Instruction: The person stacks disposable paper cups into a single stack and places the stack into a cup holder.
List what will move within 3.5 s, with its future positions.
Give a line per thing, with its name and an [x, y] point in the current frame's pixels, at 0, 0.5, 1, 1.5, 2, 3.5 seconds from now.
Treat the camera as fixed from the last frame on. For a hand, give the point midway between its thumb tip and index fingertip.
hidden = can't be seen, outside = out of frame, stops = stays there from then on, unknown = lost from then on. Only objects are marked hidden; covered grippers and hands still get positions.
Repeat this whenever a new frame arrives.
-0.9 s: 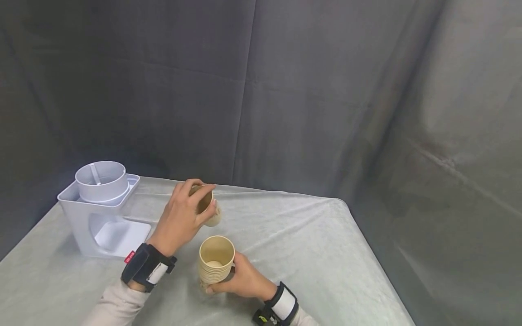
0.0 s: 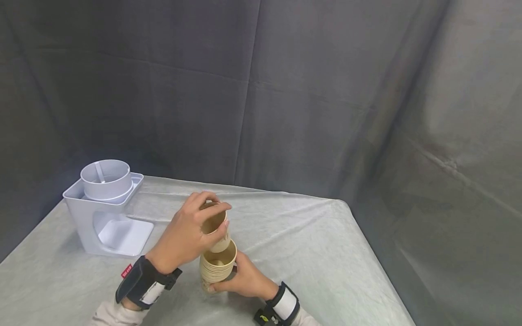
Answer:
brown paper cup: [215, 230] [221, 239] [222, 246] [224, 253] [223, 254] [205, 215]
stack of brown paper cups: [217, 265] [218, 269] [218, 272] [219, 273] [221, 271] [202, 229]
left hand: [233, 213] [240, 230] [241, 238] [242, 246] [237, 238] [201, 195]
right hand: [215, 262] [216, 262] [215, 262] [215, 265] [216, 262] [220, 201]

